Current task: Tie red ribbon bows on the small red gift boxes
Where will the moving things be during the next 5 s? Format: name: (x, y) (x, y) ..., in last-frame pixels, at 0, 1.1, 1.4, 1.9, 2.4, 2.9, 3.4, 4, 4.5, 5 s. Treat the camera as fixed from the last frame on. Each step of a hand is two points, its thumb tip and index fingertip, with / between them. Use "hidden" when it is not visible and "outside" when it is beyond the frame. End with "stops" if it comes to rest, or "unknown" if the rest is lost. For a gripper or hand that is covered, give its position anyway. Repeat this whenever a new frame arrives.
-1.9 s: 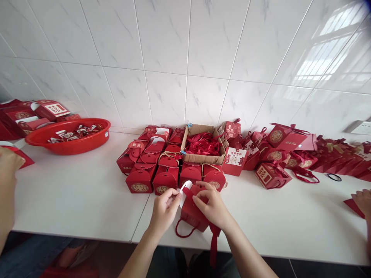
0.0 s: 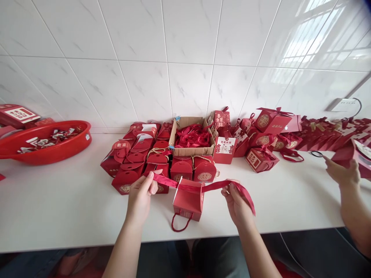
red satin ribbon: (197, 188) (204, 190) (198, 159) (197, 154) (197, 153) (195, 168) (193, 163) (193, 192) stops
left hand: (153, 173)/(157, 181) (160, 164)/(163, 163) (191, 159)/(192, 158) (200, 158)/(195, 171) (198, 156)/(198, 153) (195, 173)/(199, 161) (187, 160)/(192, 165) (133, 206)/(136, 200) (168, 199)/(168, 196) (186, 195)/(186, 186)
right hand: (231, 183)/(229, 184) (228, 162)/(227, 167) (208, 156)/(203, 158) (202, 159)/(199, 164) (201, 154)/(196, 158) (203, 164)/(198, 166) (205, 165)/(197, 165) (242, 191)/(242, 198) (217, 193)/(214, 185) (198, 200)/(195, 186)

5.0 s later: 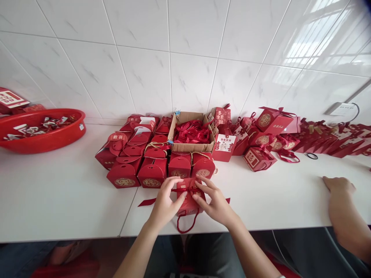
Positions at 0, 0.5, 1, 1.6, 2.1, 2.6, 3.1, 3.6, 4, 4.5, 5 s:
red satin ribbon: (189, 189) (189, 190) (190, 190) (192, 180) (188, 184) (189, 188) (188, 186) (189, 180) (188, 184) (187, 187) (190, 190)
left hand: (184, 191)/(183, 182) (185, 192)/(174, 198) (183, 191)/(177, 187) (194, 182)/(193, 177) (179, 186)/(175, 183) (180, 185)/(173, 197) (183, 186)/(186, 188) (189, 182)/(186, 183) (185, 190)/(186, 192) (185, 189)/(187, 191) (182, 188)/(189, 192)
right hand: (195, 197)/(192, 183) (199, 187)/(208, 195) (208, 188)/(210, 198) (195, 184)/(194, 183) (194, 186)/(190, 187) (196, 187)/(195, 193) (191, 189)/(186, 190) (191, 184)/(197, 197) (193, 184)/(197, 181) (188, 192)/(186, 186) (192, 189)/(193, 192)

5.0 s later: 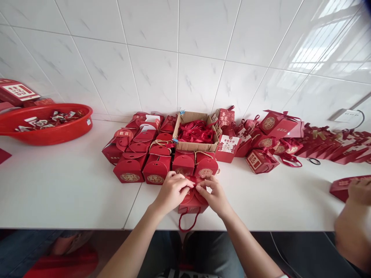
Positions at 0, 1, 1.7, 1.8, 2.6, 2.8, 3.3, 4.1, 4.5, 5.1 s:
red satin ribbon: (194, 187) (195, 195) (195, 198) (196, 198) (195, 205) stops
left hand: (186, 185)/(193, 189) (189, 190)/(192, 192) (190, 189)/(193, 193) (190, 189)/(193, 192) (186, 190)/(188, 191) (190, 191)/(190, 193) (194, 187)/(194, 192) (194, 196)/(188, 200) (188, 190)/(191, 191) (189, 191)/(188, 194)
right hand: (196, 186)/(196, 189) (204, 192)/(199, 185) (199, 186)/(198, 184) (200, 188)/(195, 190) (203, 192)/(187, 199) stops

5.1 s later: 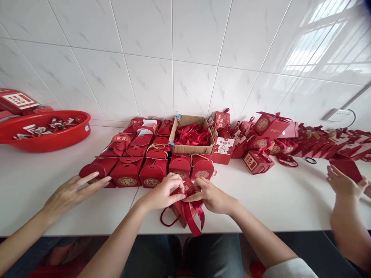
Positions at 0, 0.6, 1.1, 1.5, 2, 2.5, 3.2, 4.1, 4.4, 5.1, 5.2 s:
small red gift box with red cord handle: (188, 207) (188, 206) (188, 206) (189, 207) (189, 208) (190, 209) (190, 210) (190, 210) (191, 211) (194, 210) (195, 210)
left hand: (185, 193)/(183, 197) (186, 192)/(183, 194) (188, 189)/(181, 193) (189, 188)/(182, 195) (193, 191)/(190, 197) (194, 194)/(187, 202) (193, 195)/(182, 202) (194, 199)/(189, 196) (194, 195)/(185, 200) (193, 191)/(189, 198) (184, 189)/(187, 188)
right hand: (201, 197)/(183, 202) (201, 196)/(182, 202) (199, 197)/(182, 204) (200, 195)/(185, 204) (201, 191)/(200, 194) (201, 188)/(203, 190) (194, 191)/(201, 196) (199, 187)/(206, 193) (200, 187)/(205, 194) (211, 183)/(207, 192) (219, 182)/(210, 191)

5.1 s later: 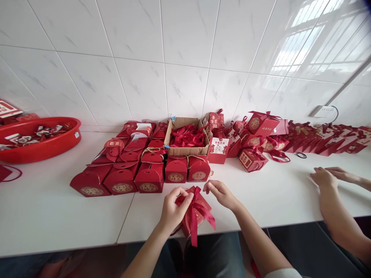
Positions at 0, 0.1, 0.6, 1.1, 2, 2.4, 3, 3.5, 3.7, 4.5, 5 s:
small red gift box with red cord handle: (192, 213) (193, 213) (205, 214) (237, 173) (239, 162) stops
red satin ribbon: (194, 204) (193, 204) (208, 206) (239, 170) (245, 158) stops
small red gift box with gold cord handle: (198, 168) (198, 168) (198, 168) (198, 168) (198, 168) (198, 168) (199, 168) (203, 173) (204, 175) (201, 198) (203, 197)
red satin ribbon: hidden hidden hidden hidden (202, 182) (195, 221) (233, 201) (240, 208) (237, 206) (216, 221) (218, 221)
left hand: (190, 193)/(186, 201) (181, 192)/(184, 191) (191, 222)/(190, 212) (189, 227)/(195, 214) (194, 229)/(195, 219) unknown
right hand: (207, 185)/(204, 193) (216, 183)/(208, 192) (204, 239)/(223, 207) (235, 194)/(259, 187) (206, 200)/(207, 208) (214, 228)/(211, 226) (235, 211)/(234, 191) (241, 210)/(237, 196) (237, 211)/(233, 196) (225, 228)/(218, 226) (227, 230)/(217, 228)

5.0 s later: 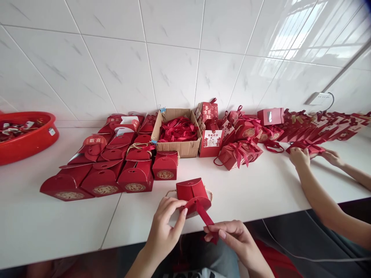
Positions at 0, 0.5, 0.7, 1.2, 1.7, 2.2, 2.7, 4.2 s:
small red gift box with gold cord handle: (193, 197) (193, 198) (192, 201) (193, 209) (196, 221) (192, 215) (189, 217) (189, 217)
red satin ribbon: (209, 222) (209, 223) (207, 221) (197, 221) (200, 204) (210, 202) (184, 201) (183, 209)
left hand: (183, 211)/(187, 207) (185, 212)/(188, 210) (186, 221)/(189, 219) (197, 216)/(197, 222) (188, 205)/(194, 207) (180, 210)/(184, 202) (173, 198)/(173, 192) (172, 208)/(176, 199)
right hand: (218, 232)/(207, 229) (218, 232)/(207, 230) (217, 231)/(206, 228) (209, 239)/(199, 232) (214, 216)/(210, 197) (223, 193)/(221, 201) (190, 201)/(192, 208) (203, 232)/(207, 236)

